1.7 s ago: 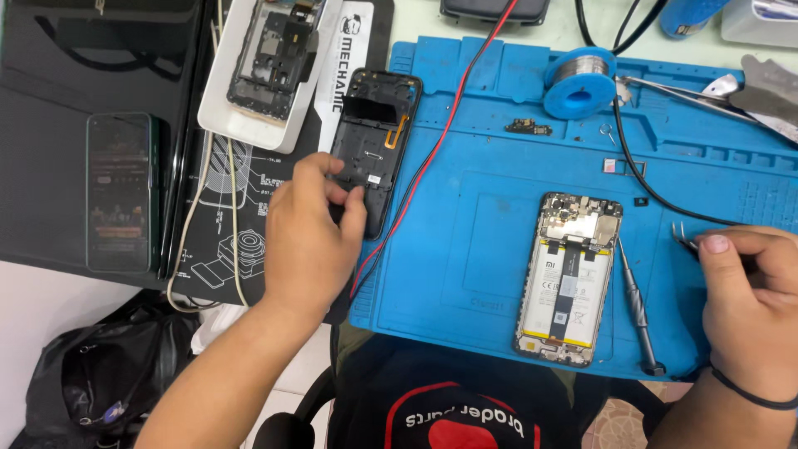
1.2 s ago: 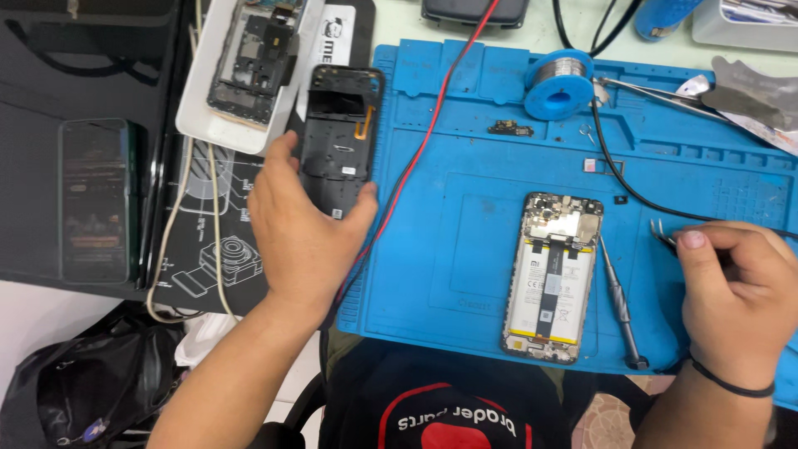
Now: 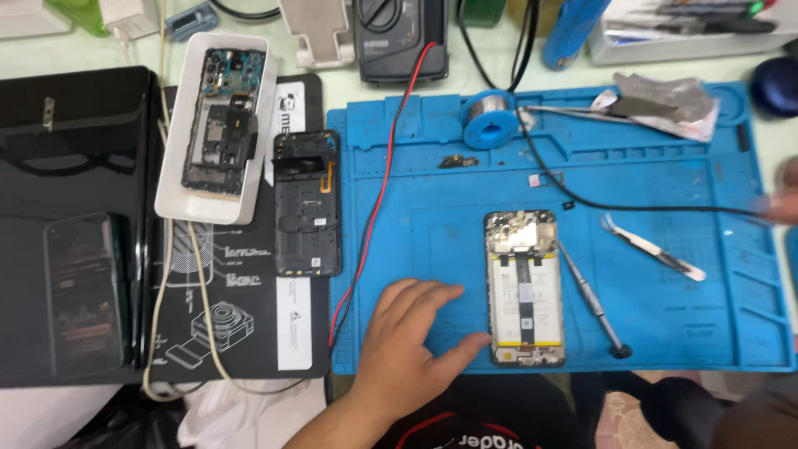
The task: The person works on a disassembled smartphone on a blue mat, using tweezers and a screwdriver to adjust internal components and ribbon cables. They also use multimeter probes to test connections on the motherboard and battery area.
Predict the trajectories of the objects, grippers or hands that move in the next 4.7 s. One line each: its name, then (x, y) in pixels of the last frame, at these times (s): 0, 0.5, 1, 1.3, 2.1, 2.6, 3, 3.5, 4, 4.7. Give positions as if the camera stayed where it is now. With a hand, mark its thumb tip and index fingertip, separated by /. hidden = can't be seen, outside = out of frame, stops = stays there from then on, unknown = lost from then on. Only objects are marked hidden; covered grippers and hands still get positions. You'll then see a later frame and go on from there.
opened smartphone with white battery: (525, 288) (525, 288) (525, 288) (525, 288) (525, 277) (531, 268) (526, 247) (520, 240) (518, 239) (488, 257)
left hand: (481, 340)/(456, 291) (480, 339)/(454, 288) (486, 362)/(447, 284) (496, 380)/(457, 289) (495, 353)/(461, 281) (481, 252)/(492, 192) (487, 242)/(497, 207) (490, 241)/(498, 202) (490, 239)/(498, 199) (481, 244)/(488, 204)

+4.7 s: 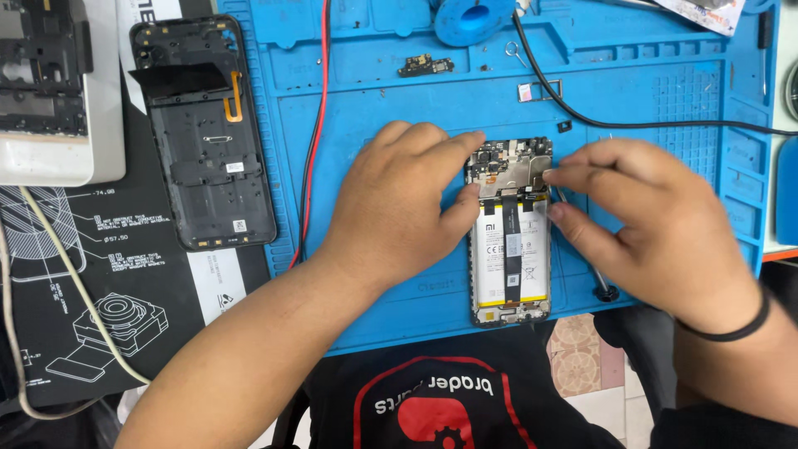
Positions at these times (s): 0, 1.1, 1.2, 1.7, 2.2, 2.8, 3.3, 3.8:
right hand: (554, 217)/(556, 179) (542, 215)/(532, 180) (551, 213)/(528, 179) (556, 222)/(521, 189) (543, 221)/(507, 189) (535, 168)/(531, 138) (529, 162)/(540, 139) (536, 152)/(539, 134)

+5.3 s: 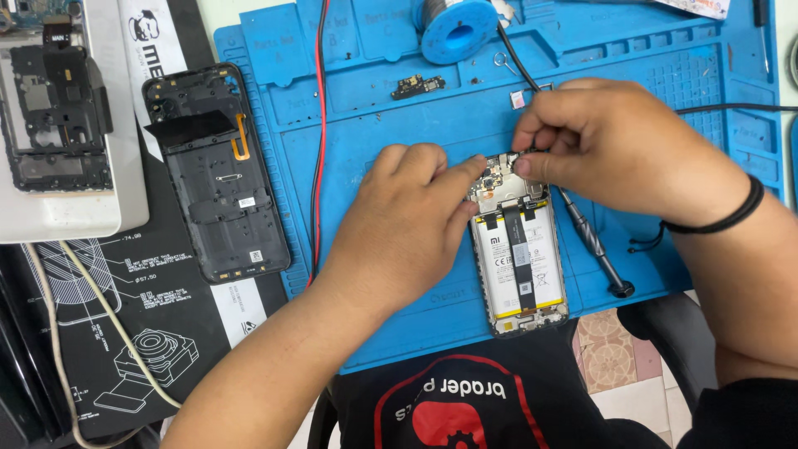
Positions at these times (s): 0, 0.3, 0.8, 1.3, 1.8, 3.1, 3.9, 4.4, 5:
left hand: (474, 211)/(484, 164) (483, 207)/(474, 158) (483, 196)/(473, 159) (484, 195)/(475, 142) (482, 197)/(472, 143) (360, 437)/(349, 381) (332, 340)/(290, 319) (342, 340)/(337, 349) outside
right hand: (518, 170)/(522, 147) (531, 179)/(532, 144) (537, 172)/(537, 145) (546, 213)/(539, 192) (532, 220)/(526, 202) outside outside outside outside

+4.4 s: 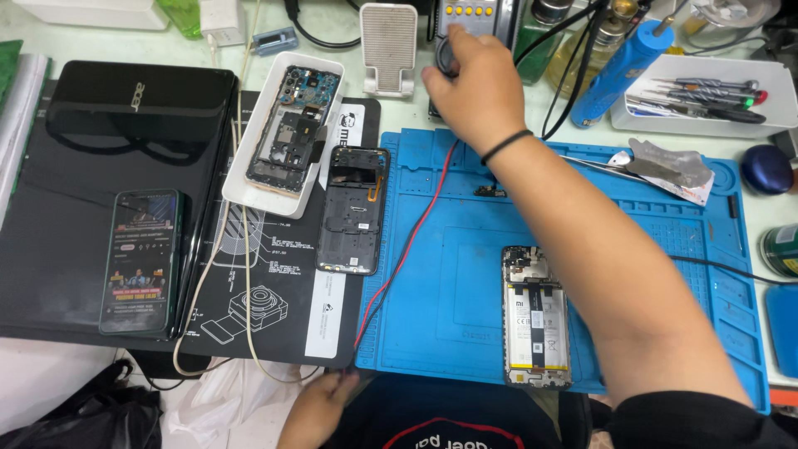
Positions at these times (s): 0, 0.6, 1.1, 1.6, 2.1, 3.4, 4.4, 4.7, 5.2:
black multimeter probe: hidden hidden hidden (428, 315) (497, 295) (525, 300) stops
red multimeter probe: hidden hidden outside outside (606, 336) (604, 342) (626, 343) (636, 338) (633, 338)
left hand: (361, 373)/(351, 384) outside outside (449, 318)/(438, 297) (531, 301)/(510, 287) (557, 296)/(539, 284) stops
right hand: (426, 72)/(446, 25) outside outside (630, 379)/(637, 341) (571, 317)/(567, 290) (567, 317)/(567, 293) (590, 311)/(600, 295) (589, 310)/(608, 306) (586, 308)/(607, 305)

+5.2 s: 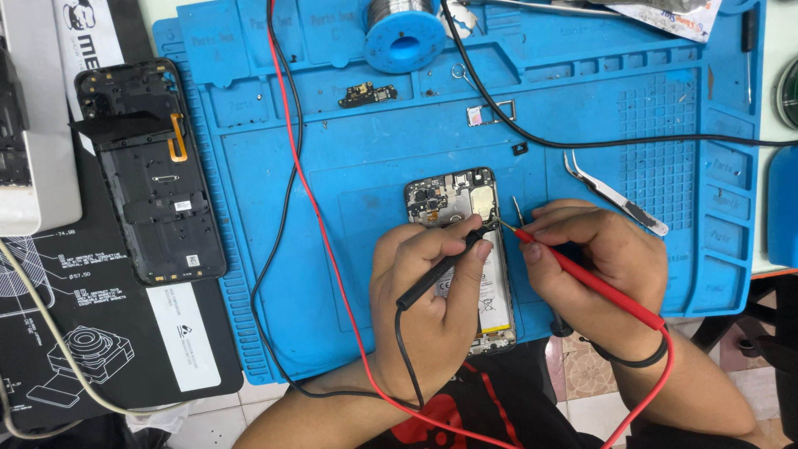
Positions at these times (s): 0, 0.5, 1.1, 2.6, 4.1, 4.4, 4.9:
red multimeter probe: (583, 276) (585, 276) (579, 272) (581, 263) (249, 445) hidden hidden
left hand: (484, 250)/(458, 239) (486, 250)/(458, 241) (483, 244)/(462, 237) (493, 241)/(472, 225) outside (244, 415)/(233, 427) (285, 374)/(262, 356)
right hand: (525, 241)/(551, 235) (522, 242)/(549, 235) (523, 242)/(542, 231) (528, 235)/(547, 224) outside (503, 347)/(498, 303) (480, 282)/(483, 233)

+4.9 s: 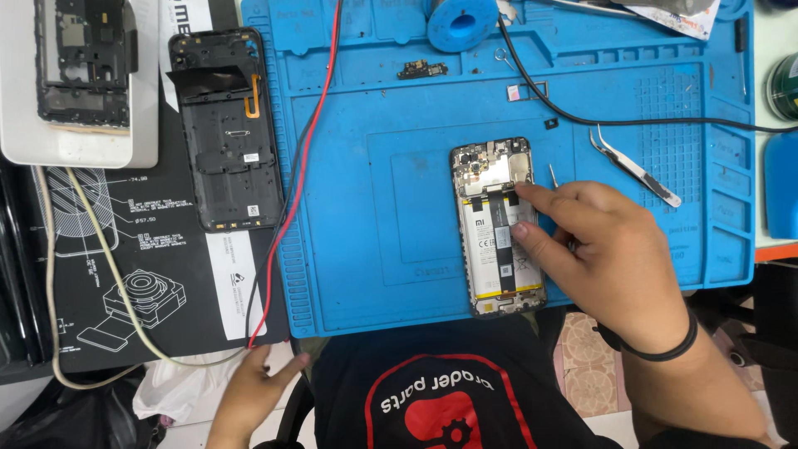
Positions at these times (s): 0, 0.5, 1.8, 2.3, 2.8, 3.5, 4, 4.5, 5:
precision screwdriver: (554, 178) (554, 178) (554, 178) (554, 178) (554, 178) (643, 187) (640, 147) stops
left hand: (307, 353)/(282, 339) (273, 349)/(263, 329) (356, 336)/(347, 318) (361, 326)/(353, 305) (352, 303)/(349, 288) (351, 288)/(344, 263) (355, 285)/(334, 250) (363, 302)/(347, 283) (355, 299)/(338, 269)
right hand: (520, 232)/(523, 187) (513, 227)/(512, 188) (540, 337)/(547, 278) (548, 310)/(553, 276) (540, 272)/(549, 244) (630, 209)/(637, 178) (661, 198)/(652, 181) (576, 238)/(561, 204) (460, 334)/(450, 296)

